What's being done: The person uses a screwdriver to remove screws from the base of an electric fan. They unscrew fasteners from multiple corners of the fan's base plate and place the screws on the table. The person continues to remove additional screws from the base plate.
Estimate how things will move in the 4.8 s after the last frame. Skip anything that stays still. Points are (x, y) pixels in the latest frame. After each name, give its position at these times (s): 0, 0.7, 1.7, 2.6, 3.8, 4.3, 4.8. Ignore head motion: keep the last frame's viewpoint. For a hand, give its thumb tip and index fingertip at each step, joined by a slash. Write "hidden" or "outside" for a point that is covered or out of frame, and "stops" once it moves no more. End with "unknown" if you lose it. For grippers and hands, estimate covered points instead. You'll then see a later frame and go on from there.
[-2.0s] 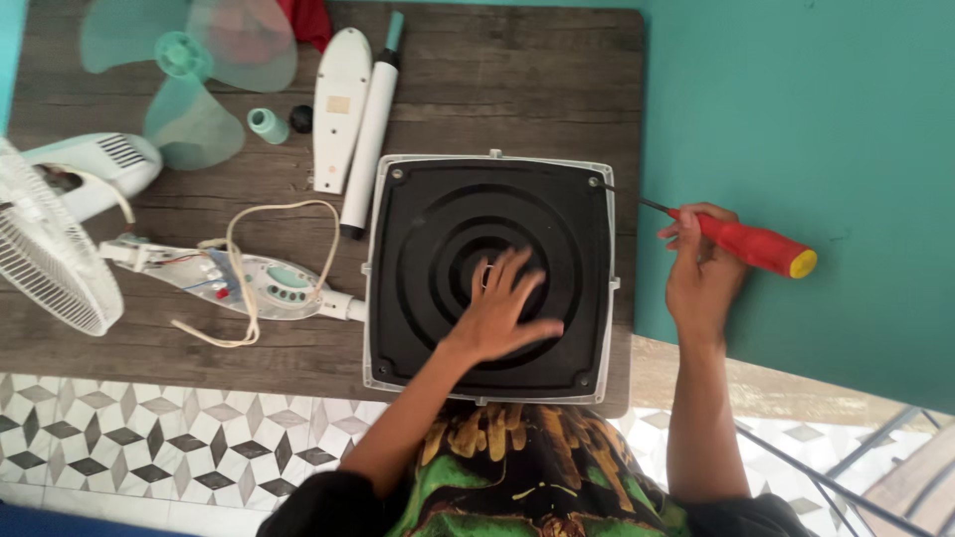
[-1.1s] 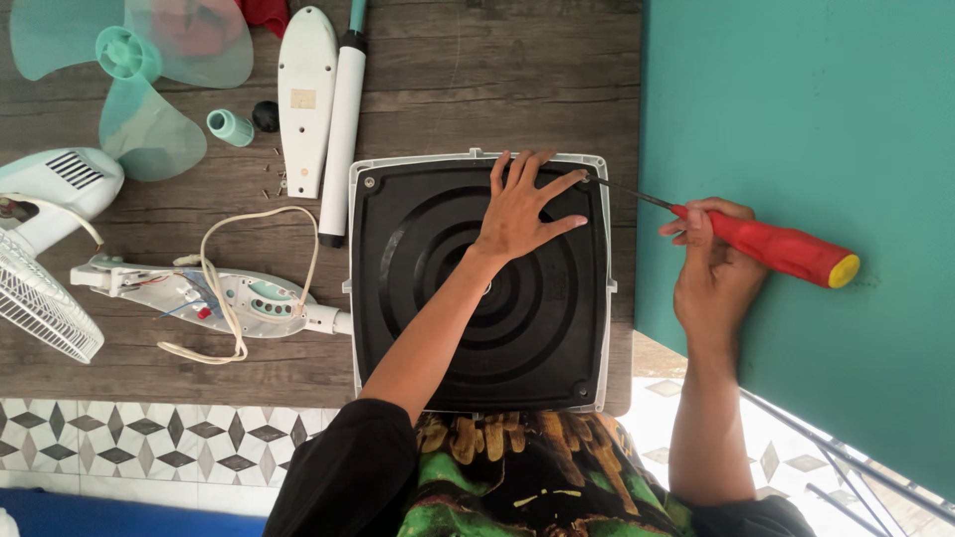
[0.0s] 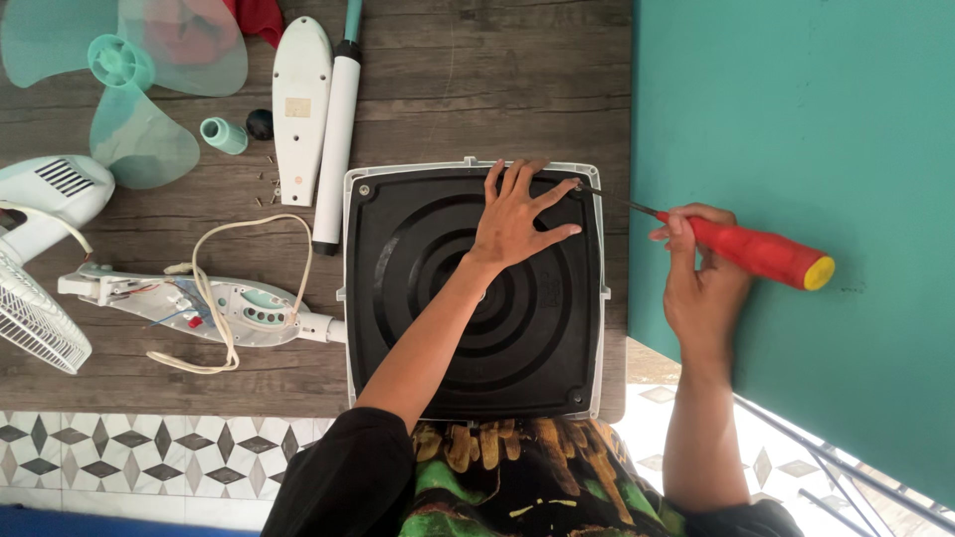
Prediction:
red screwdriver with yellow cap: (725, 239) (723, 184) (673, 151) (654, 135) (657, 123) (626, 129) (642, 127)
left hand: (578, 231)/(574, 184) (577, 232)/(572, 180) (578, 234)/(569, 178) (572, 211)/(566, 171) (690, 158)/(685, 91) (679, 153)/(596, 118) (654, 166)/(668, 98)
right hand: (676, 217)/(674, 213) (670, 173)/(670, 175) (633, 170)/(632, 158) (623, 162)/(615, 148) (627, 163)/(623, 144) (599, 181)/(615, 119) (622, 161)/(607, 138)

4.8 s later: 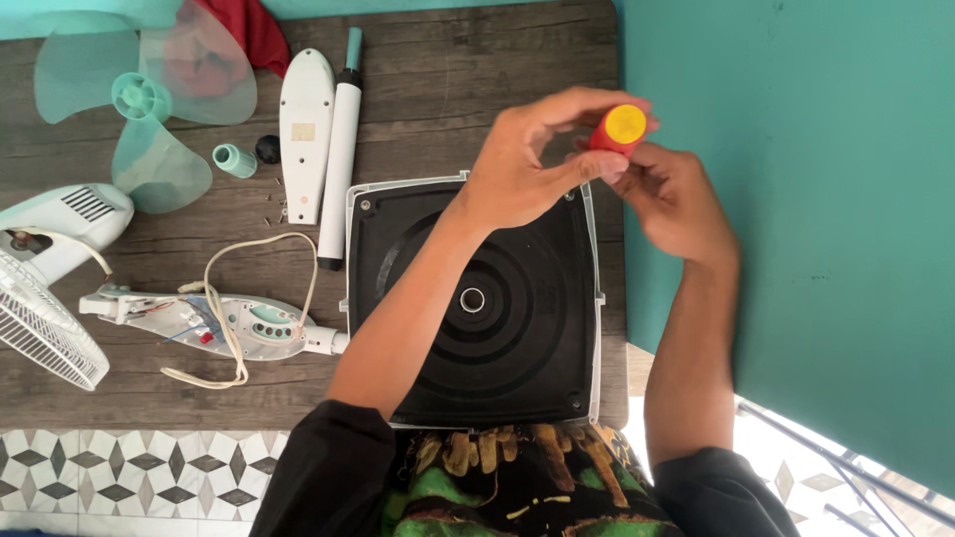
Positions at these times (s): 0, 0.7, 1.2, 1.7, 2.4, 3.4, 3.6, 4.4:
red screwdriver with yellow cap: (613, 139) (665, 119) (611, 125) (613, 131) (608, 143) (621, 124) (620, 142) (625, 121)
left hand: (619, 174)/(631, 110) (643, 146)/(657, 54) (650, 154)/(615, 66) (643, 164)/(628, 80) (655, 166)/(609, 91) (643, 157)/(595, 74) (658, 171)/(622, 110) (636, 155)/(604, 93)
right hand: (600, 172)/(585, 150) (630, 142)/(647, 104) (584, 164)/(611, 131) (591, 190)/(619, 145) (582, 173)/(595, 138) (597, 178)/(613, 122) (595, 166)/(599, 132) (605, 156)/(606, 124)

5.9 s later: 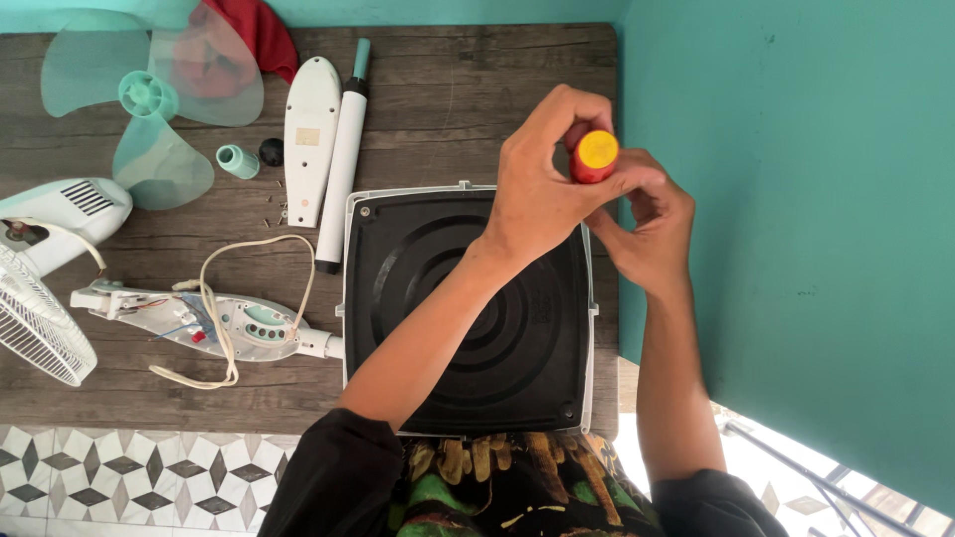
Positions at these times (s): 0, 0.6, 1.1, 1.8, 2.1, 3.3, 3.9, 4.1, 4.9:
red screwdriver with yellow cap: (592, 161) (595, 170) (602, 152) (626, 156) (589, 158) (615, 174) (616, 168) (627, 161) (632, 151)
left hand: (646, 174)/(610, 122) (660, 186)/(619, 127) (652, 174)/(613, 121) (671, 195)/(668, 126) (660, 177)/(601, 137) (673, 216)/(659, 112) (669, 219)/(661, 120) (656, 203)/(659, 115) (652, 191)/(662, 106)
right hand: (577, 207)/(597, 173) (585, 199)/(607, 161) (588, 197)/(607, 163) (616, 181)/(620, 142) (587, 186)/(607, 151) (593, 202)/(616, 168) (600, 194)/(618, 154) (596, 202)/(621, 158) (606, 189)/(620, 148)

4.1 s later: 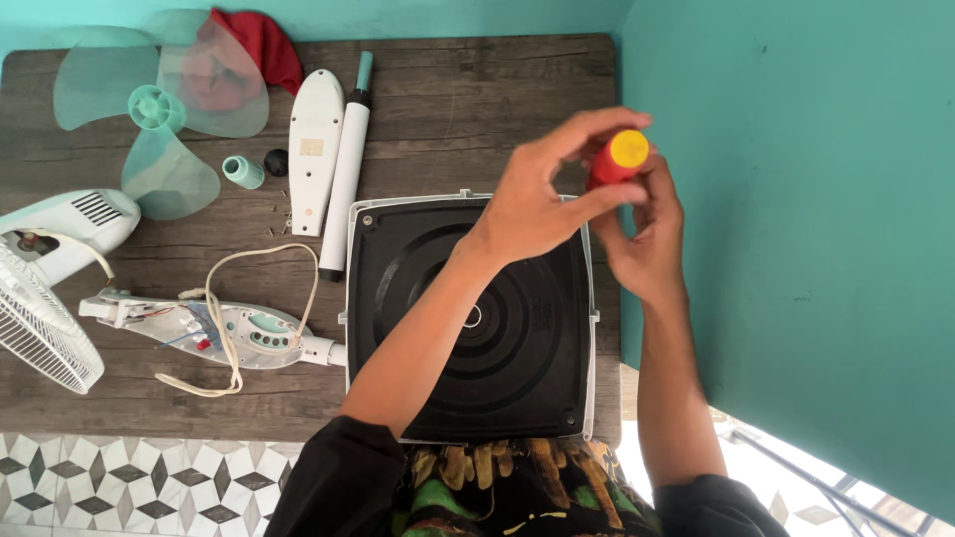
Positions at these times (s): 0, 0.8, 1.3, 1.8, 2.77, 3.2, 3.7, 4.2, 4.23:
red screwdriver with yellow cap: (616, 164) (620, 154) (632, 147) (620, 162) (616, 149) (623, 149) (608, 167) (613, 143) (616, 140)
left hand: (643, 204)/(644, 119) (638, 193)/(645, 109) (646, 181)/(647, 100) (657, 193)/(651, 96) (632, 197)/(633, 108) (637, 188)/(640, 101) (650, 202)/(638, 98) (646, 183)/(635, 80) (647, 179)/(634, 82)
right hand: (588, 205)/(611, 162) (598, 192)/(610, 151) (608, 189)/(626, 140) (588, 200)/(614, 157) (595, 192)/(622, 139) (594, 190)/(624, 136) (575, 194)/(624, 138) (584, 178)/(649, 122) (580, 182)/(648, 125)

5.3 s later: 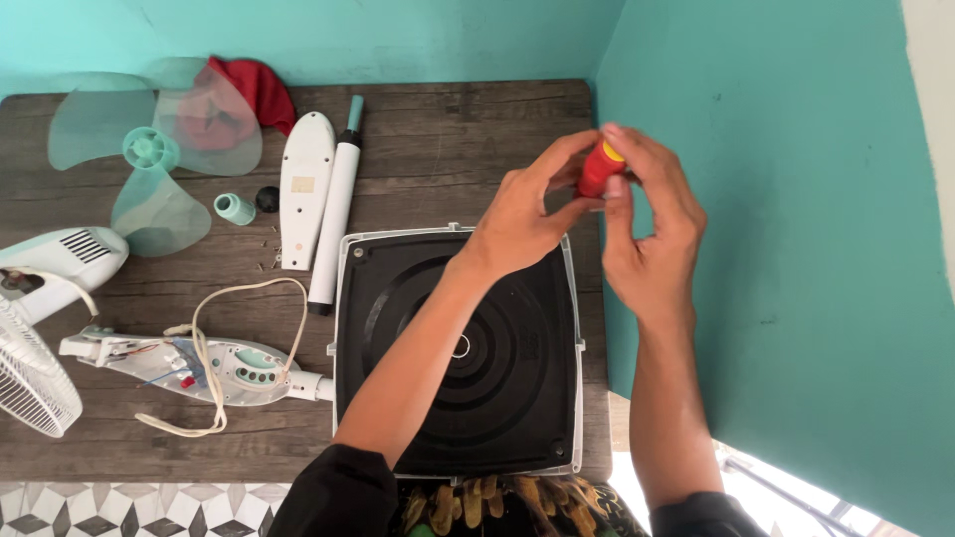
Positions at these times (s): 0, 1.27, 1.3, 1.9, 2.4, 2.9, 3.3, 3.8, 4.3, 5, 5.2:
red screwdriver with yellow cap: (598, 170) (603, 177) (601, 175) (596, 172) (599, 186) (600, 188) (606, 188) (592, 174) (596, 172) (600, 168) (595, 182)
left hand: (600, 203)/(604, 129) (587, 210)/(591, 165) (586, 207)/(587, 165) (588, 221)/(590, 161) (586, 214)/(599, 170) (591, 228)/(584, 175) (587, 241)/(584, 197) (581, 228)/(585, 178) (582, 214)/(596, 173) (588, 222)/(592, 171) (591, 211)/(590, 171)
right hand: (611, 172)/(610, 124) (593, 204)/(615, 167) (582, 208)/(609, 168) (599, 178)/(606, 144) (590, 205)/(608, 158) (583, 194)/(616, 138) (591, 192)/(649, 131) (593, 182)/(612, 139) (592, 197)/(617, 139) (611, 180)/(637, 121) (582, 190)/(605, 143)

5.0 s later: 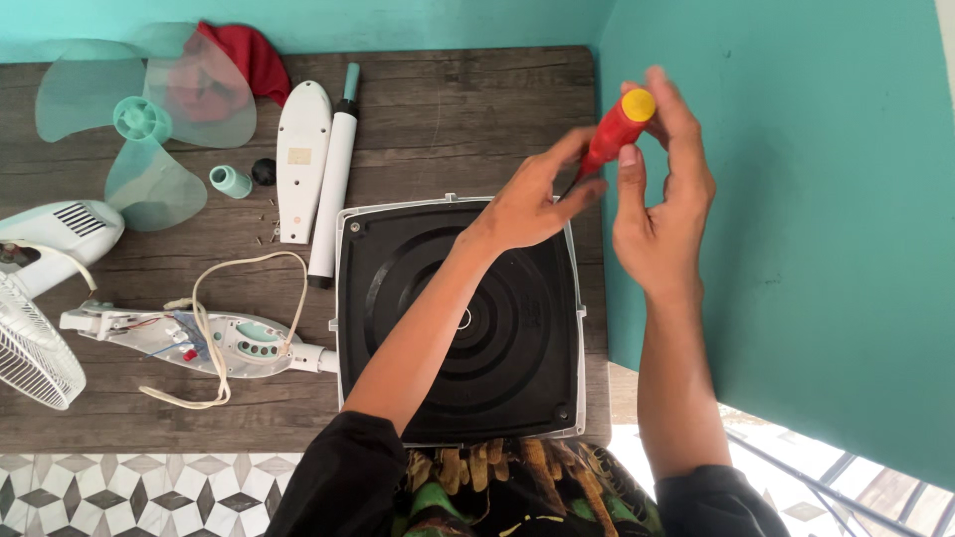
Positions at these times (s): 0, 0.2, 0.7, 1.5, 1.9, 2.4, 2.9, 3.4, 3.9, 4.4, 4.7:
red screwdriver with yellow cap: (612, 136) (606, 152) (607, 142) (605, 147) (606, 146) (607, 143) (608, 150) (618, 151) (605, 152) stops
left hand: (596, 194)/(601, 141) (599, 183)/(599, 141) (600, 182)/(590, 112) (603, 191)/(608, 129) (602, 194)/(600, 127) (608, 207)/(605, 123) (596, 191)/(611, 127) (600, 186)/(617, 142) (599, 188)/(604, 145) (602, 194)/(608, 135) (604, 200)/(595, 157)
right hand: (626, 147)/(655, 84) (594, 159)/(619, 109) (590, 152)/(628, 109) (590, 157)/(619, 125) (600, 154)/(631, 118) (610, 154)/(628, 115) (621, 172)/(632, 112) (601, 179)/(654, 101) (580, 176)/(626, 113) (586, 161)/(620, 104) (581, 176)/(631, 112)

